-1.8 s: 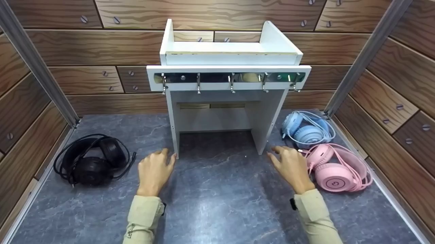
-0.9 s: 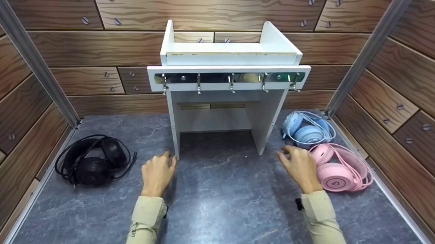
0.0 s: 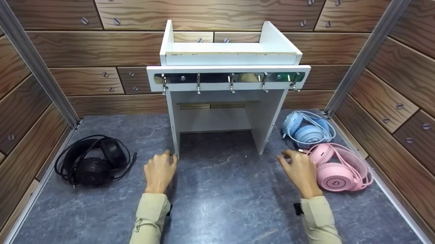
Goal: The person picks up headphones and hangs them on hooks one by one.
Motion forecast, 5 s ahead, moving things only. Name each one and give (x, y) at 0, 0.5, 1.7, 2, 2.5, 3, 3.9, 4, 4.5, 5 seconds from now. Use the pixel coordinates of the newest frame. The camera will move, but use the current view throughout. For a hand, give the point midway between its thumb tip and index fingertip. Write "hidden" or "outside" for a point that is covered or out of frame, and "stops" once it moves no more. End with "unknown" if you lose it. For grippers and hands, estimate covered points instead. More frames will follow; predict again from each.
right hand: (284, 157) (285, 160) (287, 162) (288, 162) (291, 162) (290, 164) (294, 165) (294, 164) (296, 164) (298, 164)

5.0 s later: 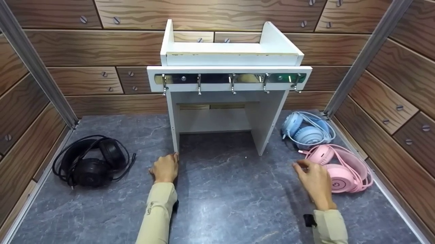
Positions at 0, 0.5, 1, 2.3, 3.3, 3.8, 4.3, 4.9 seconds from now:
right hand: (298, 165) (301, 164) (305, 166) (315, 168) (324, 173) (326, 173) (327, 173) (330, 175)

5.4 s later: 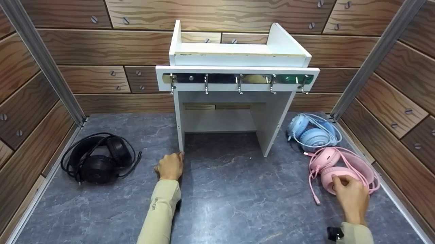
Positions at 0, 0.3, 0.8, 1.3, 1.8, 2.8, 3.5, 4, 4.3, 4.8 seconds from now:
right hand: (338, 179) (339, 181) (344, 181) (345, 184) (355, 186) (361, 183) stops

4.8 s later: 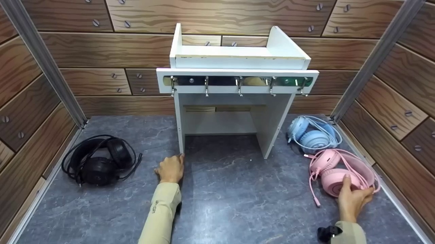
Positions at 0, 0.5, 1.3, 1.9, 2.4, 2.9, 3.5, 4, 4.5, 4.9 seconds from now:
pink headphones: (344, 172) (344, 172) (344, 172) (343, 170) (345, 170) (347, 169) (349, 166) (350, 163) (350, 161) (351, 159)
right hand: (364, 184) (357, 181) (354, 177) (348, 175) (350, 176) (353, 175) (357, 174) stops

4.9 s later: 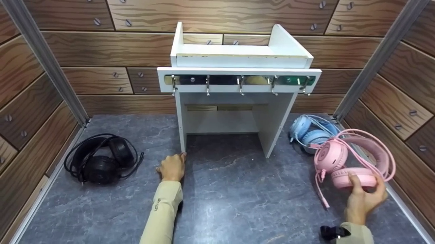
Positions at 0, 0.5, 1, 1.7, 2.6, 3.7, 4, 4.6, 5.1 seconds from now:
pink headphones: (354, 159) (354, 157) (355, 157) (355, 155) (354, 154) (353, 152) stops

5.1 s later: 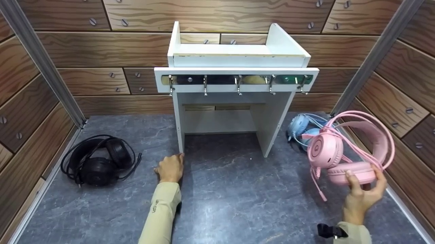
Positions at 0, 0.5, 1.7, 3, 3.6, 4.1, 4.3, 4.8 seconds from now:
pink headphones: (351, 148) (350, 147) (349, 145) (347, 143) (348, 142) stops

